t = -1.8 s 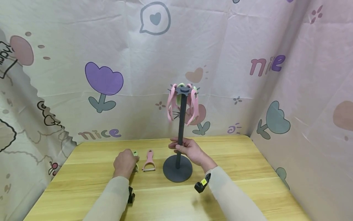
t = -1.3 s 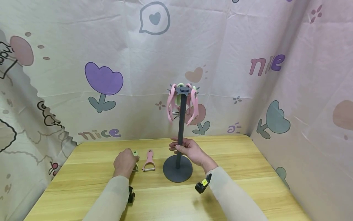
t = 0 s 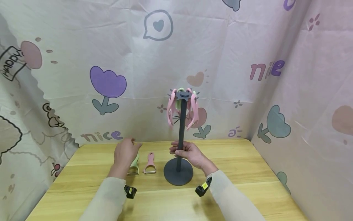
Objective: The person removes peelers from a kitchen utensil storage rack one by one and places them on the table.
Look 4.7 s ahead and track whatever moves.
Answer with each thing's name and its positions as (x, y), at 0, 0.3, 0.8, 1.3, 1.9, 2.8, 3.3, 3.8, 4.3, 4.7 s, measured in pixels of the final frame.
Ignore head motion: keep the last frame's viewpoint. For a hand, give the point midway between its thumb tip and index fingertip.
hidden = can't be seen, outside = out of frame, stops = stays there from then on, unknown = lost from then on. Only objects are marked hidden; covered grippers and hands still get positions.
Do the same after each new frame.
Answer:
pink peeler: (170, 107) (170, 107) (170, 107) (170, 108) (170, 108) (166, 108) (162, 109) (154, 114) (146, 123) (142, 129)
left hand: (133, 143) (146, 127) (160, 111) (167, 109) (167, 110) (163, 108) (159, 108) (150, 114) (144, 123) (138, 129)

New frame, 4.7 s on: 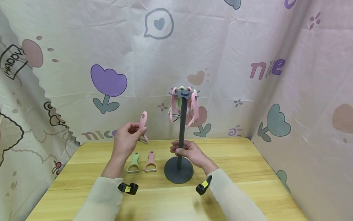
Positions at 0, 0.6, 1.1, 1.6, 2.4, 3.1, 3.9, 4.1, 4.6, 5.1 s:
pink peeler: (142, 128) (131, 140) (123, 151) (119, 158) (122, 161) stops
light green peeler: (179, 103) (179, 103) (179, 103) (179, 103) (179, 103) (179, 103) (172, 106) stops
left hand: (139, 128) (127, 142) (119, 153) (114, 159) (116, 164) stops

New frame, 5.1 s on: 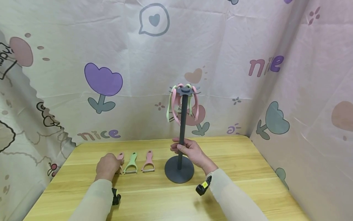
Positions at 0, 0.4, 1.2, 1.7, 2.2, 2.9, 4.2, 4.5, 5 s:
left hand: (114, 165) (114, 165) (114, 165) (113, 163) (114, 153) (132, 130) (166, 109) (169, 108) (171, 107)

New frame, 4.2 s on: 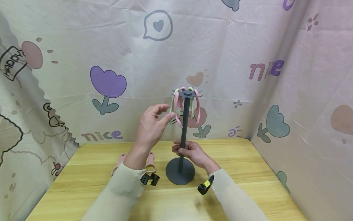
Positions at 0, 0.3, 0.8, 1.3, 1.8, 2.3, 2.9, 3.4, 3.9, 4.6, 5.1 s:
pink peeler: (176, 108) (176, 108) (177, 108) (176, 108) (175, 107) (172, 106) (170, 107) (170, 109) (164, 113) (156, 121) (151, 129)
left hand: (168, 111) (171, 109) (173, 109) (173, 109) (173, 108) (170, 107) (168, 108) (168, 111) (163, 115) (153, 124) (148, 131)

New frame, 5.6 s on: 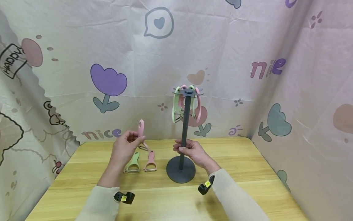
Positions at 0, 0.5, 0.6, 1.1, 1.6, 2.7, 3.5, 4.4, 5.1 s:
pink peeler: (141, 135) (126, 142) (124, 143) (117, 146) (109, 150) (105, 160) (106, 162) stops
left hand: (137, 136) (123, 144) (121, 145) (113, 148) (105, 152) (99, 162) (101, 166) stops

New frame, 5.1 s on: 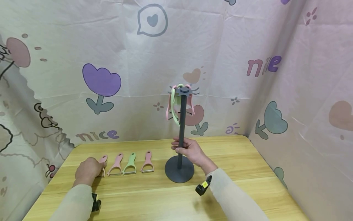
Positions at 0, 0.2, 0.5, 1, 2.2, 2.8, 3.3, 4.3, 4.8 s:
left hand: (96, 169) (96, 169) (96, 169) (95, 170) (93, 157) (114, 136) (139, 123) (173, 110) (175, 109)

